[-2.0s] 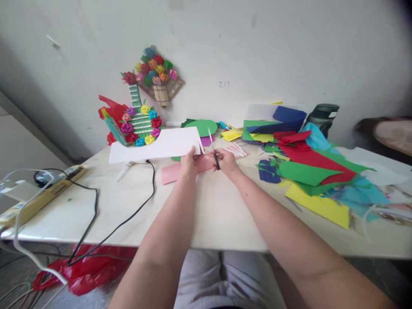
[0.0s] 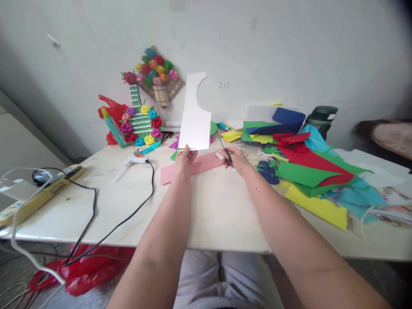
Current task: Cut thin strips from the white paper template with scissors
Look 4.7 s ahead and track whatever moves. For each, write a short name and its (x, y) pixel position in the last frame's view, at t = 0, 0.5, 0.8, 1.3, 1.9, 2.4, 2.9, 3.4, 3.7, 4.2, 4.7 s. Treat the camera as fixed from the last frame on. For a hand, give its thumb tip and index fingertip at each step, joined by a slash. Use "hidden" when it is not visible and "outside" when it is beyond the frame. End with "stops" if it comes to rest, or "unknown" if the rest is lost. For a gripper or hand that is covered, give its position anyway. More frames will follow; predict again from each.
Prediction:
white paper template: (193, 118) (198, 121) (204, 123) (209, 125) (210, 127) stops
black-handled scissors: (226, 151) (227, 159) (228, 162) (228, 163) stops
right hand: (218, 151)/(220, 153) (222, 163)/(225, 164) (221, 168)/(226, 168) (219, 169)/(226, 170) (218, 170)/(225, 171) (217, 170)/(222, 171) stops

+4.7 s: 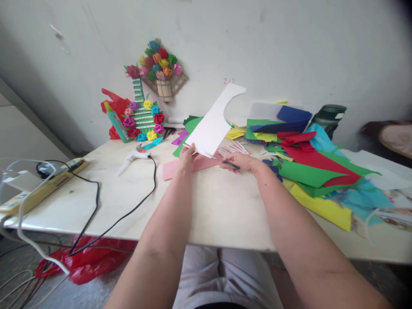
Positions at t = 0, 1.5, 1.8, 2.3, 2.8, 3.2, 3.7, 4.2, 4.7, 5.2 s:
right hand: (219, 167)/(223, 169) (220, 172)/(223, 170) (219, 171)/(222, 171) (219, 172)/(221, 170) (219, 173)/(221, 169) (218, 172)/(221, 169) (216, 171)/(221, 170) (215, 170)/(219, 170) (216, 170)/(215, 163) (218, 170)/(215, 162)

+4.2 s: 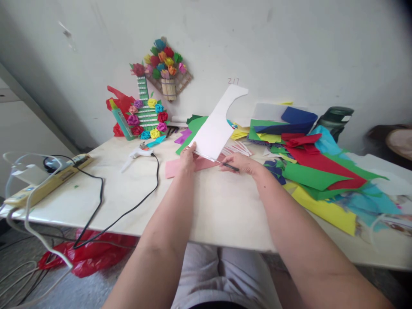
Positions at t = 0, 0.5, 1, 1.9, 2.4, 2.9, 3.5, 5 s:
right hand: (218, 169)/(222, 170) (219, 169)/(218, 162) (221, 170)/(218, 162) (219, 170)/(218, 167) stops

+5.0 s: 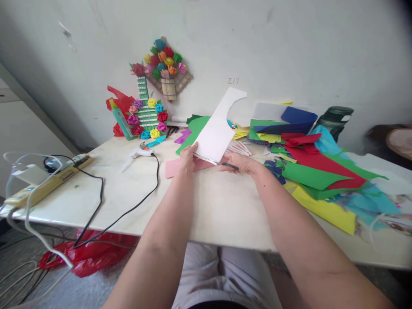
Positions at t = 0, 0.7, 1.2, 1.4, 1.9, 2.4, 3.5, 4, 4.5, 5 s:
white paper template: (218, 131) (218, 129) (217, 130) (219, 130) (219, 130) (219, 130) (194, 126) (226, 123) (348, 147) (341, 179)
black-handled scissors: (226, 165) (226, 164) (226, 165) (225, 166) (224, 165) (225, 165) (213, 166) (216, 168) stops
thin white paper strip: hidden hidden hidden (207, 161) (207, 160) (207, 160) (205, 177) stops
left hand: (199, 142)/(197, 146) (198, 142)/(197, 144) (199, 142)/(196, 146) (199, 142)/(196, 148) (199, 142)/(196, 147) (199, 142)/(197, 146) (185, 142)/(186, 140) (201, 138)/(204, 140) (201, 141)/(202, 144) (199, 139)/(200, 145)
right hand: (218, 170)/(216, 165) (218, 169)/(219, 165) (219, 171)/(221, 165) (216, 172)/(221, 166) (217, 171)/(221, 166) (216, 171)/(220, 166) (215, 169)/(217, 168) (221, 146)/(223, 153) (275, 139)/(269, 142) (208, 164)/(211, 168)

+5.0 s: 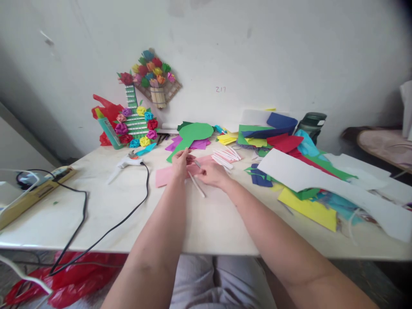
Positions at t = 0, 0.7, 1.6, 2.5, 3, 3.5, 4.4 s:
thin white paper strip: (196, 185) (204, 168) (201, 158) (199, 157) (198, 159) (198, 155) (198, 153)
left hand: (189, 147)/(191, 152) (197, 148)/(197, 156) (200, 150)/(200, 154) (198, 148)/(197, 151) (191, 145)/(194, 149) (199, 149)/(199, 151) (201, 148)/(201, 152)
right hand: (199, 171)/(203, 174) (203, 167)/(202, 168) (203, 162)/(204, 170) (202, 161)/(201, 167) (201, 161)/(200, 167) (201, 158)/(202, 166) (201, 158)/(201, 165)

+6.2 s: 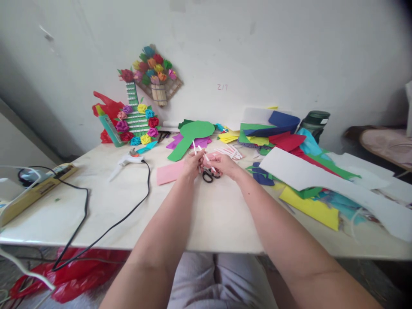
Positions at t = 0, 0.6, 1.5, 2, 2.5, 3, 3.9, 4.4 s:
thin white paper strip: (196, 153) (196, 149) (194, 150) (196, 150) (196, 150) (199, 148) (211, 150) (218, 151)
thin white paper strip: (207, 160) (205, 155) (198, 148) (202, 150) (204, 149) (207, 149) (215, 150) (219, 151)
left hand: (206, 148)/(205, 153) (204, 145)/(206, 152) (204, 147)/(204, 151) (209, 152)/(209, 155) (209, 149)/(212, 154) (212, 149)/(215, 152) unknown

